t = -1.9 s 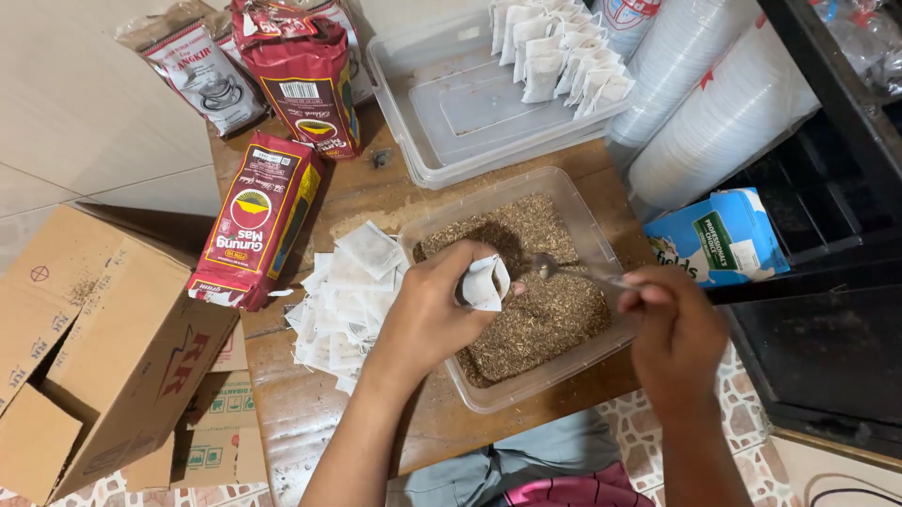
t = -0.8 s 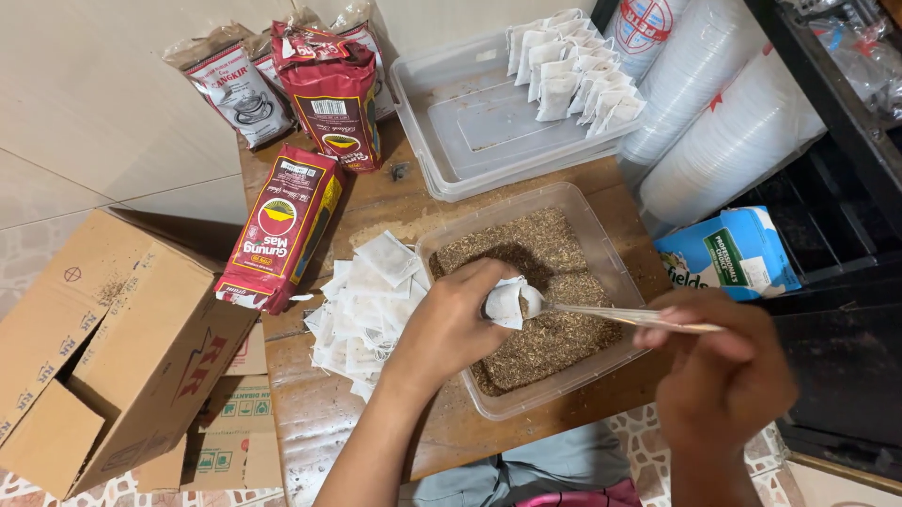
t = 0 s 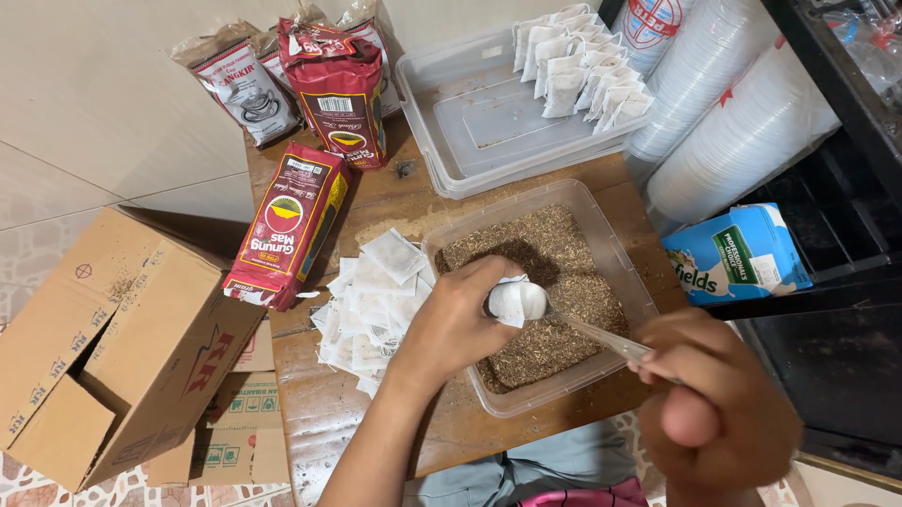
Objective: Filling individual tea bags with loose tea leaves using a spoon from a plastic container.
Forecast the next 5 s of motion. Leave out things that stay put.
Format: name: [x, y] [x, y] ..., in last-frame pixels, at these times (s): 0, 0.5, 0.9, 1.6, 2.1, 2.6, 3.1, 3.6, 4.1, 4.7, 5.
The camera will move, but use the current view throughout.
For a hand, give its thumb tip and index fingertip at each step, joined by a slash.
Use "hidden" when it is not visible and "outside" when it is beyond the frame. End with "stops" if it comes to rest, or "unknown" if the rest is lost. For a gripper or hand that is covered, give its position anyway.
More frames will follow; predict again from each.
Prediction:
metal spoon: [592, 332] [613, 332] [595, 335] [664, 311] [621, 323] stops
white paper tea bag: [509, 301] [509, 305] [508, 306] [508, 301] [513, 316] [546, 305] [565, 300] [564, 292] [558, 302] [550, 312] [582, 330]
left hand: [501, 319]/[519, 285] [512, 320]/[522, 292] [507, 321]/[522, 291] [519, 315]/[520, 285] [551, 342]/[544, 244] [562, 347]/[556, 244] [520, 285]/[526, 285] [537, 292]/[518, 262] [546, 300]/[547, 288] [551, 303]/[546, 295] [509, 273]/[514, 252]
right hand: [661, 374]/[651, 365] [677, 368]/[681, 364] [682, 419]/[647, 376] [799, 324]/[754, 314] [624, 307]/[616, 280] [587, 304]/[584, 305] [594, 306]/[597, 293] [597, 299]/[600, 288] [582, 305]/[579, 296] [568, 305]/[564, 302] [611, 305]/[618, 304]

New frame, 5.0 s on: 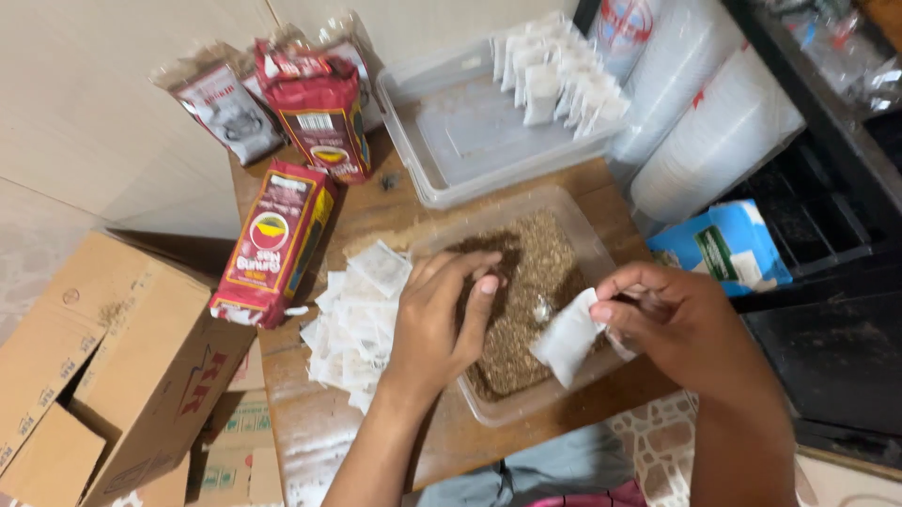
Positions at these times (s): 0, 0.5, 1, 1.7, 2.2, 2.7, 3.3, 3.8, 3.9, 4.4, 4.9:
white paper tea bag: [569, 335] [603, 255] [575, 320] [593, 289] [607, 273] [596, 320] [604, 329] [596, 294] [568, 304] [546, 315] [630, 333]
left hand: [492, 283]/[497, 261] [484, 272]/[483, 254] [491, 276]/[492, 255] [485, 274]/[487, 252] [482, 268]/[483, 250] [474, 265]/[474, 252] [471, 262]/[468, 248] [492, 283]/[488, 268] [525, 321]/[511, 249] [537, 340]/[536, 286] [444, 271]/[469, 252]
right hand: [597, 310]/[604, 307] [617, 281]/[619, 275] [615, 298]/[613, 292] [636, 276]/[626, 273] [639, 267]/[638, 270] [627, 305]/[636, 310] [632, 313]/[642, 302] [615, 298]/[623, 288] [619, 320]/[618, 306] [578, 318]/[569, 313] [637, 300]/[642, 296]

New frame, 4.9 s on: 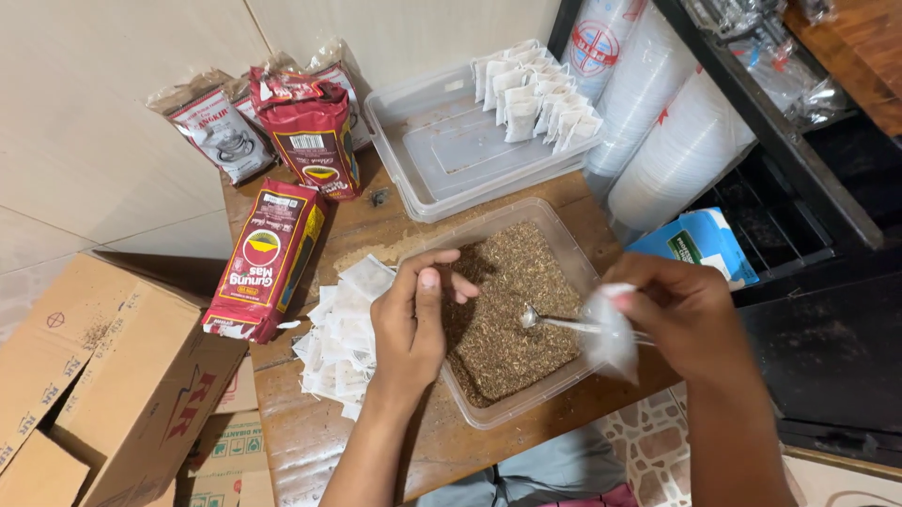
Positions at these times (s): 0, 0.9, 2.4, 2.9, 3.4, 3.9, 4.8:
white paper tea bag: [610, 331] [529, 142] [538, 148] hidden hidden hidden [517, 141]
left hand: [433, 276]/[456, 258] [424, 272]/[451, 251] [430, 269]/[447, 250] [424, 269]/[439, 250] [417, 270]/[433, 251] stops
right hand: [615, 300]/[620, 296] [535, 136]/[532, 136] [558, 135]/[550, 140] [521, 149]/[535, 129] [522, 146]/[521, 140] [524, 125]/[515, 132] [528, 118]/[515, 121]

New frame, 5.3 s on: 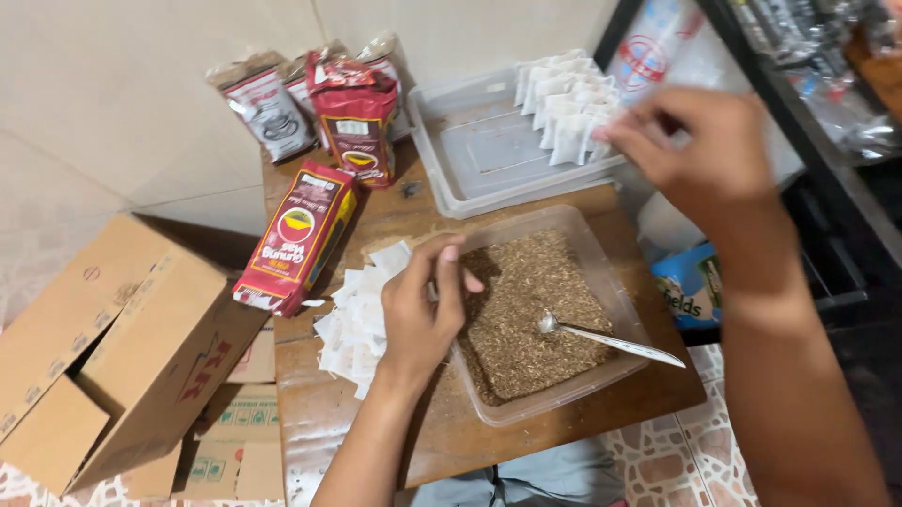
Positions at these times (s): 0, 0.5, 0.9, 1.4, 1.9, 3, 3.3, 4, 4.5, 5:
white paper tea bag: [392, 261] [392, 261] [392, 261] [402, 262] [404, 240] [547, 307] [539, 304] [529, 308] [520, 316] [511, 318]
left hand: [454, 257]/[465, 239] [526, 301]/[509, 274] [472, 259]/[473, 247] [421, 293]/[401, 281] [390, 244]/[383, 251] [554, 359]/[536, 275] [555, 341]/[532, 262] [531, 316]/[531, 286] [542, 325]/[535, 291] [527, 317]/[527, 301]
right hand: [598, 133]/[633, 144] [510, 391]/[491, 339] [640, 322]/[648, 287] [656, 351]/[670, 342] [671, 326]/[679, 314] [570, 316]/[592, 310] [534, 329]/[564, 323] [549, 341]/[573, 319] [532, 330]/[536, 325] [595, 335]/[620, 312]

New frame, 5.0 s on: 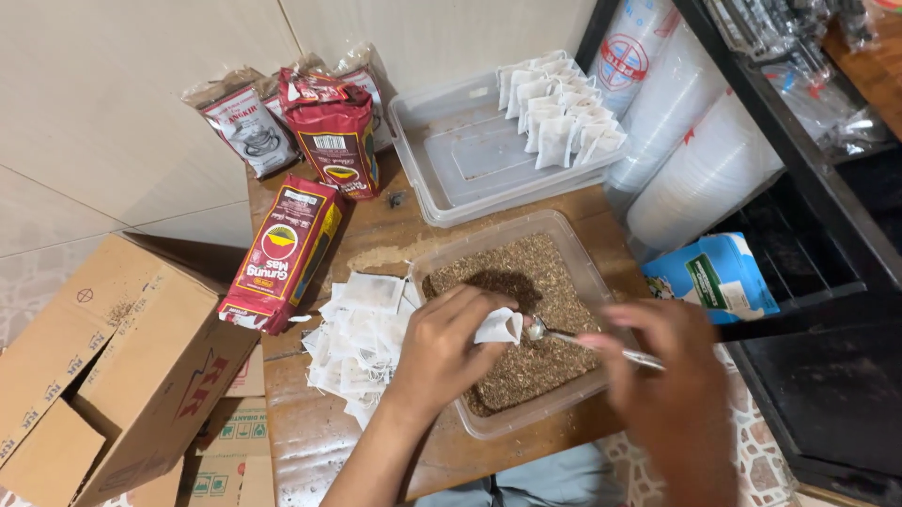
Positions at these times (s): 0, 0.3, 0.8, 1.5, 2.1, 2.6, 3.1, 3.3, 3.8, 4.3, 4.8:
metal spoon: [595, 345] [595, 345] [572, 333] [641, 319] [608, 320] [583, 301] [582, 306] [576, 313] [589, 321] [585, 312] [603, 315]
white paper tea bag: [498, 327] [480, 306] [479, 303] [489, 313] [493, 319] [491, 320] [489, 322] [490, 322] [489, 325] [476, 310] [476, 312]
left hand: [513, 326]/[513, 309] [482, 309]/[492, 286] [477, 312]/[489, 280] [493, 320]/[503, 285] [503, 337]/[510, 283] [496, 340]/[509, 288] [490, 338]/[508, 298] [497, 339]/[508, 292] [493, 345]/[508, 289] [494, 325]/[494, 273] [506, 325]/[493, 275]
right hand: [583, 340]/[608, 317] [634, 366]/[655, 352] [591, 340]/[576, 325] [757, 319]/[700, 321] [701, 308]/[652, 312] [666, 262]/[634, 281] [663, 269]/[628, 284] [664, 299]/[623, 296] [709, 310]/[662, 310] [668, 311]/[636, 307] [706, 311]/[662, 308]

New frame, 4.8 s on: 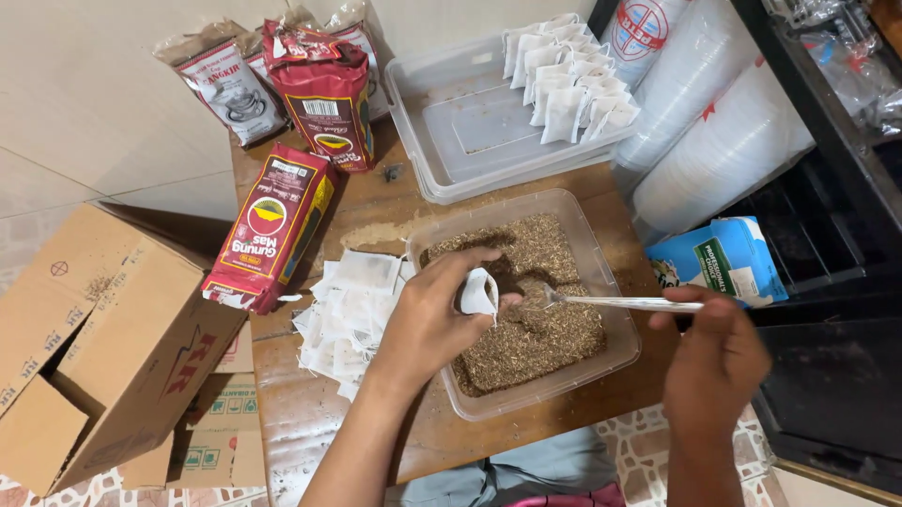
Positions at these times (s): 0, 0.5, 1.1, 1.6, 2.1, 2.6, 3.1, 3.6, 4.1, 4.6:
metal spoon: [615, 301] [614, 300] [595, 302] [578, 314] [570, 326] [624, 303] [566, 306] [608, 328] [577, 345] [650, 312]
left hand: [510, 309]/[498, 256] [483, 319]/[502, 255] [481, 323]/[501, 250] [498, 312]/[505, 252] [509, 322]/[508, 254] [511, 307]/[502, 246] [516, 302]/[498, 244] [515, 302]/[497, 244] [517, 304]/[499, 244] [522, 310]/[503, 245]
right hand: [720, 299]/[672, 294] [740, 301]/[689, 298] [682, 289]/[636, 294] [673, 321]/[627, 310] [638, 382]/[610, 349] [716, 310]/[691, 305] [635, 318]/[619, 304] [690, 318]/[683, 304] [597, 348]/[585, 326] [738, 319]/[705, 320]

